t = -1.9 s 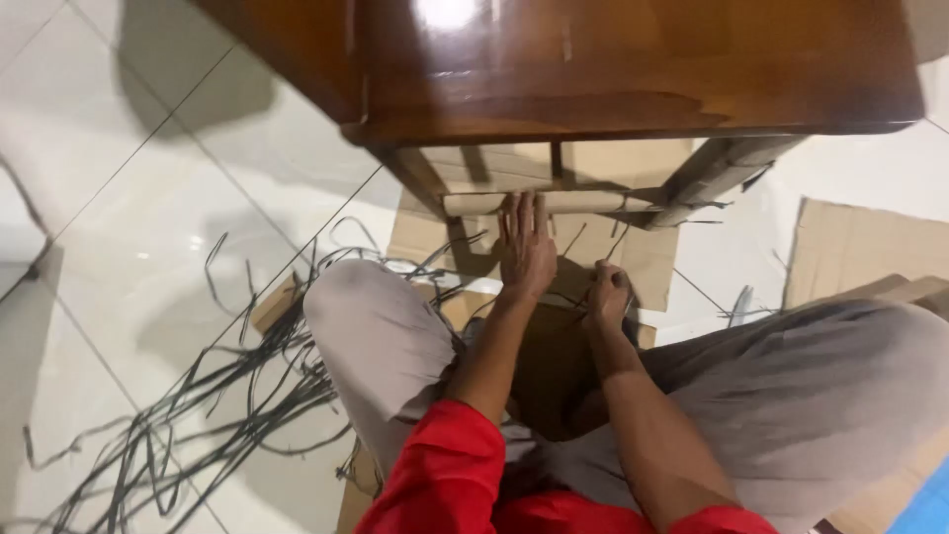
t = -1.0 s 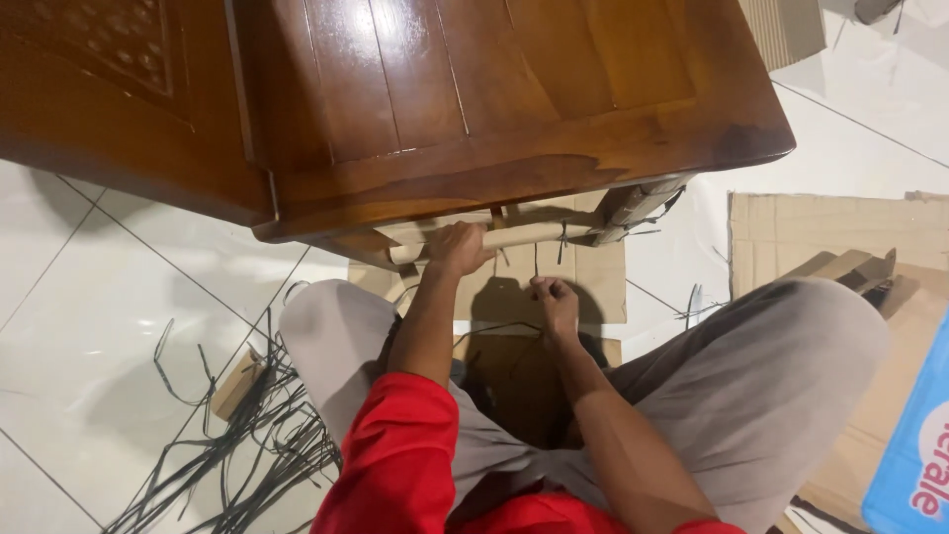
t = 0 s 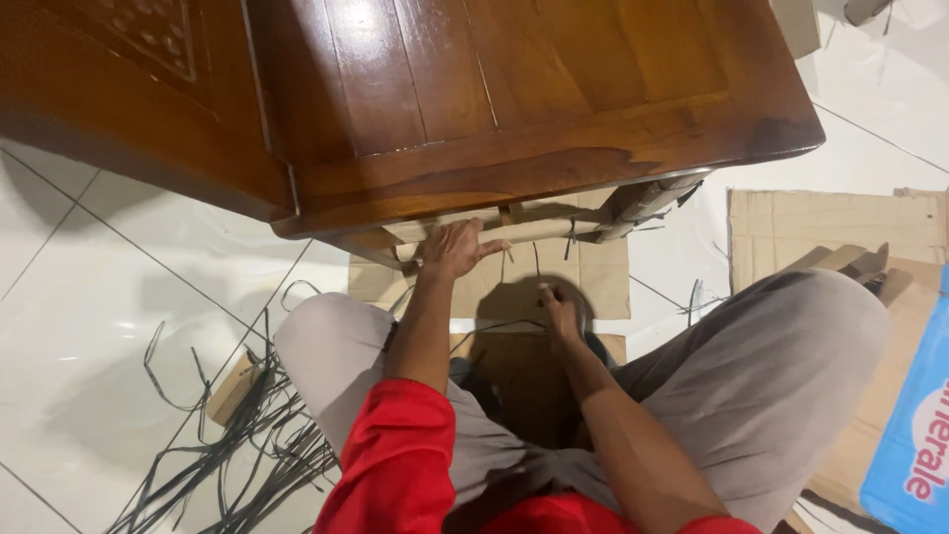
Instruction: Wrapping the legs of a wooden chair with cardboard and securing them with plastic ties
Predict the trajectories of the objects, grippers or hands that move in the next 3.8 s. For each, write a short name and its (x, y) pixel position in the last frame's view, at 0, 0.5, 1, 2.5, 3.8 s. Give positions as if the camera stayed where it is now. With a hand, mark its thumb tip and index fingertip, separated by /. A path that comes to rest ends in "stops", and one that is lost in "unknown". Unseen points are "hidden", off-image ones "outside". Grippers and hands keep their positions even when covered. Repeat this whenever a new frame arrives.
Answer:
short black plastic tie: (537, 264) (519, 273) (497, 264) (483, 252) (476, 237)
left hand: (507, 241)/(478, 233) (512, 254)/(492, 229) (500, 242)/(480, 225) (474, 225)/(475, 223) (471, 240)/(470, 231)
right hand: (537, 286)/(541, 294) (523, 280)/(523, 286) (501, 260)/(498, 263) (478, 240)/(475, 255) (483, 225)/(488, 226)

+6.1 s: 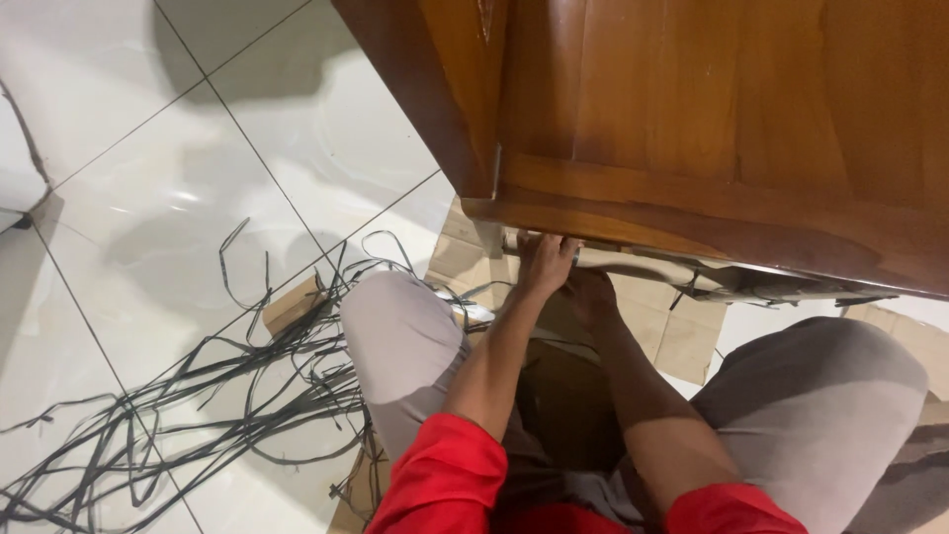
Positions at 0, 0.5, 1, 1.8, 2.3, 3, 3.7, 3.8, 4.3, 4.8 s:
left hand: (577, 236)/(576, 238) (571, 233)/(569, 236) (562, 224)/(561, 232) (564, 261)/(559, 268) (571, 272)/(567, 275) (567, 285)/(569, 273) (554, 279)/(552, 278) (554, 271)/(549, 268) (567, 260)/(561, 261) (566, 255)/(576, 252)
right hand: (564, 282)/(566, 276) (554, 291)/(558, 271) (556, 288)/(552, 298) (561, 292)/(551, 306) (575, 289)/(565, 310) (570, 260)/(574, 260) (571, 264)/(569, 258) (569, 264)/(567, 258) (570, 268)/(565, 266) (578, 259)/(577, 268)

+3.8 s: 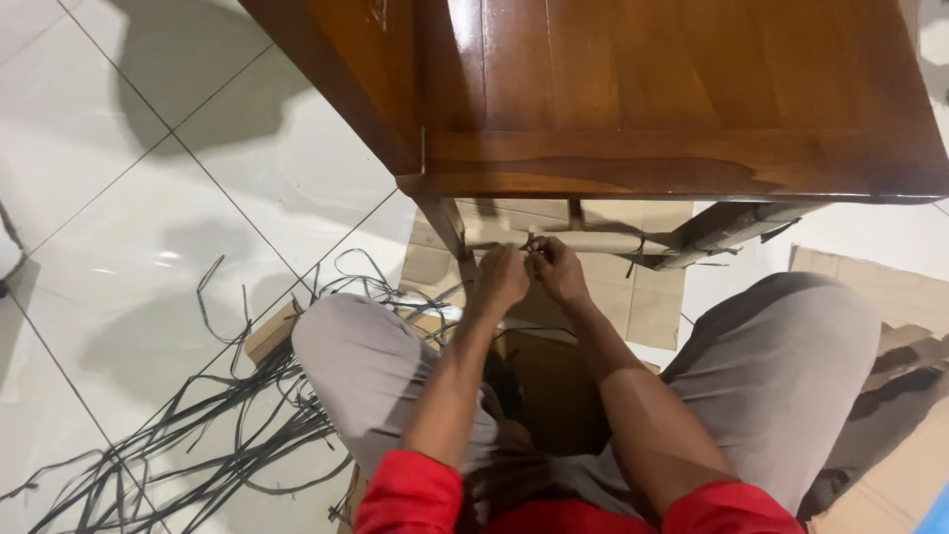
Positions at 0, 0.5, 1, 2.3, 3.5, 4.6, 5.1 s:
left hand: (517, 265)/(513, 263) (526, 252)/(521, 254) (523, 247)/(533, 243) (527, 240)/(523, 240) (521, 228)/(520, 227) (531, 237)/(528, 236) (523, 238)/(524, 235)
right hand: (532, 256)/(530, 250) (531, 260)/(527, 258) (537, 250)/(538, 259) (537, 250)/(535, 258) (536, 264)/(536, 259) (535, 264)/(532, 263) (529, 279)/(532, 273)

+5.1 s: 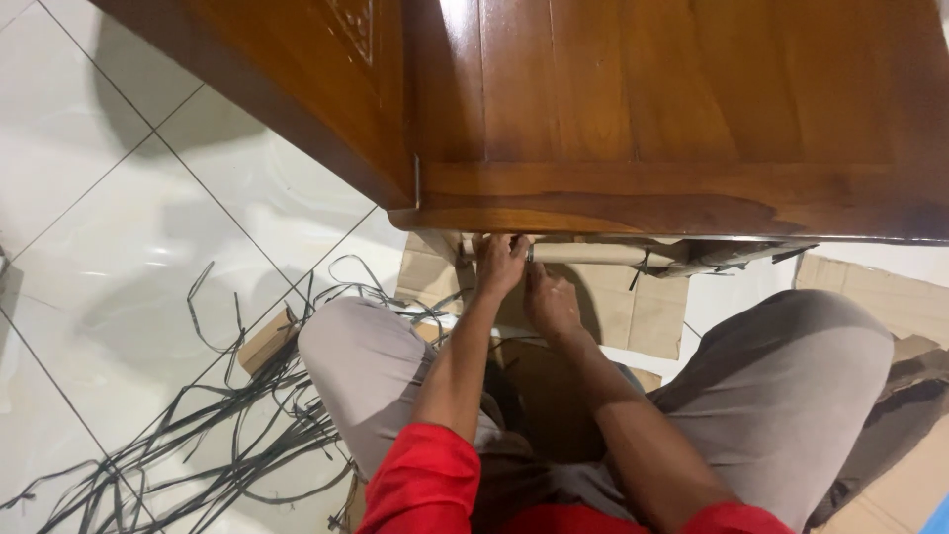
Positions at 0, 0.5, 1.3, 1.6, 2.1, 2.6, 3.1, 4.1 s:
right hand: (530, 284)/(533, 278) (529, 280)/(532, 281) (537, 266)/(537, 270) (535, 264)/(545, 275) (539, 251)/(538, 249) stops

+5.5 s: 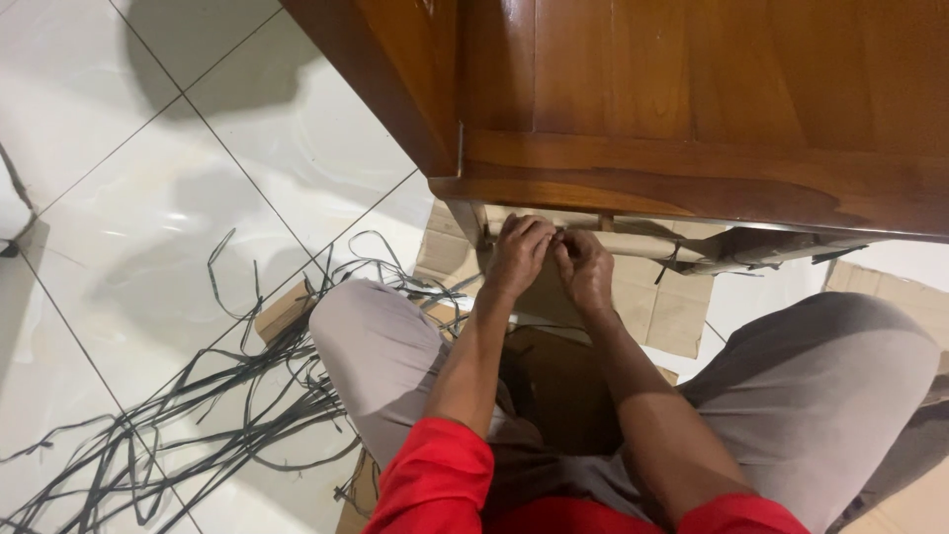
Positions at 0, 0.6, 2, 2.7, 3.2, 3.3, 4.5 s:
left hand: (549, 237)/(555, 235) (551, 238)/(553, 235) (542, 237)/(547, 236) (521, 225)/(525, 219) (488, 281)/(485, 276) (488, 295)/(480, 288) (430, 289)/(429, 288)
right hand: (558, 245)/(559, 240) (560, 245)/(564, 241) (554, 283)/(557, 277) (535, 309)/(533, 306) (504, 318)/(503, 325) (498, 320)/(496, 322) (496, 337)/(500, 337)

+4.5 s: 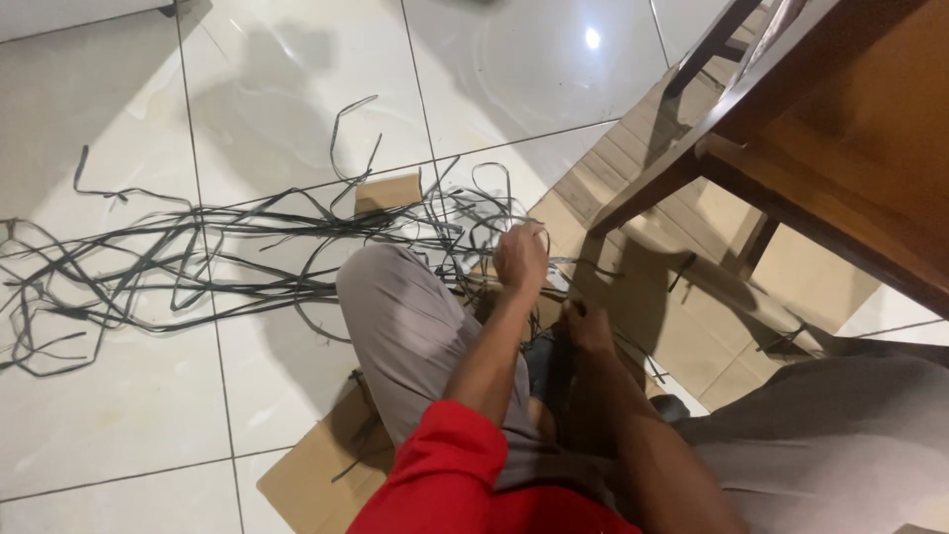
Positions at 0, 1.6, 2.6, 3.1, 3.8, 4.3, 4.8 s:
black plastic tie strip: (544, 236) (619, 284) (698, 308) (693, 313) (703, 308) (705, 296) (715, 282)
left hand: (535, 233)/(533, 232) (623, 270)/(618, 262) (720, 276)/(727, 270) (713, 280)/(707, 279) (724, 284)/(704, 285) (713, 284)/(703, 273) (713, 279)/(725, 275)
right hand: (562, 308)/(563, 311) (648, 285)/(633, 289) (666, 349)/(668, 345) (704, 322)/(691, 321) (704, 307)/(704, 314) (706, 301)/(696, 309) (727, 286)/(720, 292)

